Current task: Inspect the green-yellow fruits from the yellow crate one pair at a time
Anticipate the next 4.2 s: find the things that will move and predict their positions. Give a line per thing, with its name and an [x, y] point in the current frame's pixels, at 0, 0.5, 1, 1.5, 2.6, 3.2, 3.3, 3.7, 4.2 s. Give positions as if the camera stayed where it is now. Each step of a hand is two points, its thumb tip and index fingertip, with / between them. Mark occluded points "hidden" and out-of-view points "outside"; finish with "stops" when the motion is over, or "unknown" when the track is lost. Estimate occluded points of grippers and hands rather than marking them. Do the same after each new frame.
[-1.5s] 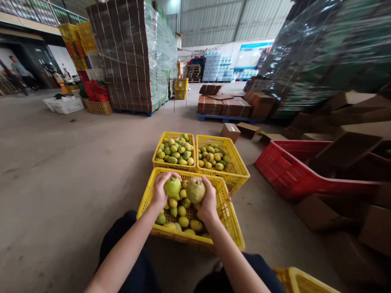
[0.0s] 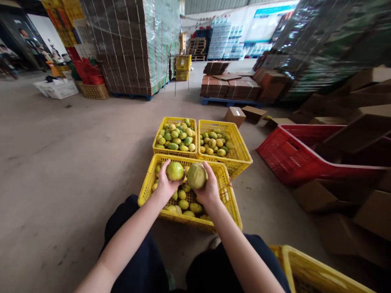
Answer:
round green-yellow fruit: [175, 171] [175, 172] [173, 170] [174, 168] [175, 167] [175, 166] [175, 166] [176, 162] [180, 163]
large pale olive-green fruit: [196, 176] [198, 176] [198, 177] [199, 178] [198, 173] [199, 173] [199, 173] [202, 167] [202, 165]
left hand: [171, 160]/[174, 161] [169, 166]/[176, 163] [167, 163]/[176, 163] [169, 159]/[175, 161] [168, 159]/[177, 161] [167, 160]/[178, 160] [168, 159]/[178, 161] [185, 165]/[172, 155] [189, 172]/[178, 156]
right hand: [201, 162]/[198, 163] [204, 165]/[199, 166] [201, 165]/[199, 166] [205, 168]/[201, 169] [204, 166]/[193, 166] [203, 166]/[194, 167] [203, 166]/[195, 167] [195, 169]/[208, 163] [195, 174]/[208, 159]

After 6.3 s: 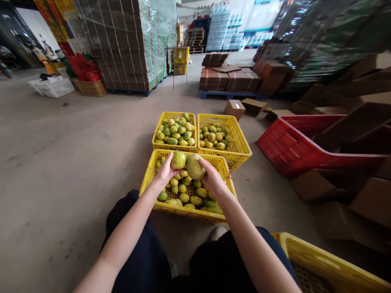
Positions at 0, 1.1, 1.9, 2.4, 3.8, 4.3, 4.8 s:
large pale olive-green fruit: [195, 166] [200, 166] [199, 166] [199, 167] [202, 161] [200, 162] [197, 165]
left hand: [173, 152]/[180, 154] [190, 175]/[183, 151] [188, 175]/[181, 152] [189, 176]/[181, 152] [171, 148]/[179, 153] [169, 149]/[180, 157] [169, 150]/[181, 158]
right hand: [199, 158]/[193, 156] [189, 174]/[198, 156] [189, 174]/[196, 156] [190, 174]/[194, 158] [200, 164]/[206, 155] [201, 162]/[203, 156] [197, 164]/[198, 156]

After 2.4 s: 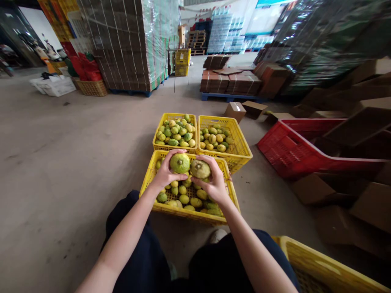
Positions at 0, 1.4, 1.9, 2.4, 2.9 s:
left hand: [190, 178]/[183, 154] [173, 150]/[180, 155] [170, 151]/[181, 158] stops
right hand: [191, 176]/[196, 160] [202, 166]/[207, 157] [202, 164]/[204, 158] [198, 166]/[199, 158] [201, 161]/[200, 160]

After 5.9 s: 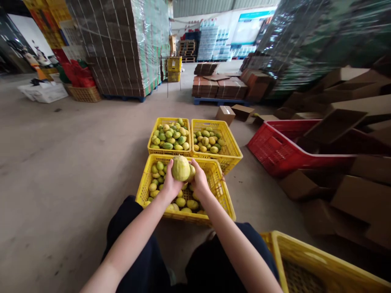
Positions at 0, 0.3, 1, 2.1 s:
round green-yellow fruit: [191, 173] [193, 173] [200, 175] [198, 170]
large pale olive-green fruit: [180, 168] [174, 167] [174, 165] [167, 166]
left hand: [171, 158]/[184, 160] [165, 157]/[179, 158] [167, 155]/[175, 150] [160, 156]/[164, 155]

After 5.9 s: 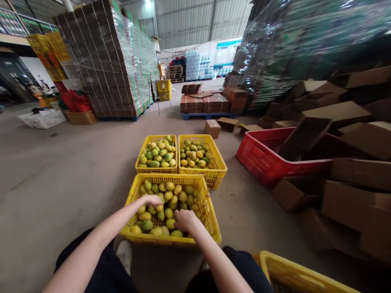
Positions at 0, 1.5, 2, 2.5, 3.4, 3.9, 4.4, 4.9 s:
bumpy dark green fruit: hidden [167, 207] [180, 209] [176, 202] [176, 200] [168, 205] [165, 201] [165, 193]
small yellow fruit: hidden [137, 222] [135, 228] [151, 197] [144, 198] [140, 203] [136, 200] [139, 191]
right hand: [176, 223]/[176, 217] [167, 215]/[166, 201] [182, 213]/[179, 203] [175, 208]/[175, 196] [184, 185]/[172, 190] [174, 188]/[163, 196] [173, 183]/[162, 189] [170, 184]/[162, 190]

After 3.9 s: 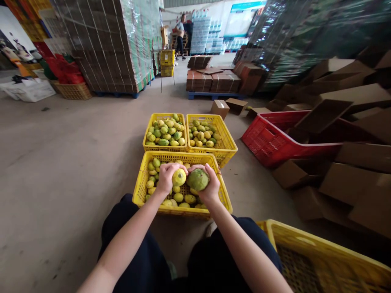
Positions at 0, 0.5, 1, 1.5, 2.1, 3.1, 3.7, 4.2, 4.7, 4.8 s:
bumpy dark green fruit: [198, 180] [193, 177] [188, 169] [190, 172] [191, 173] [193, 172] [195, 182] stops
small yellow fruit: [178, 177] [171, 174] [165, 166] [163, 164] [164, 166] [163, 163] [167, 176] [169, 175] stops
left hand: [179, 166]/[185, 174] [170, 161]/[179, 168] [164, 160]/[173, 160] [161, 157]/[171, 158] [162, 159]/[170, 160] [162, 151]/[169, 154] [173, 163]/[180, 173] [173, 161]/[180, 169] [172, 159]/[179, 167] [172, 159]/[179, 166]
right hand: [204, 164]/[192, 172] [201, 159]/[187, 165] [192, 161]/[185, 166] [190, 162]/[187, 163] [191, 163]/[187, 165] [197, 158]/[190, 161] [193, 165]/[192, 173] [197, 165]/[194, 170] stops

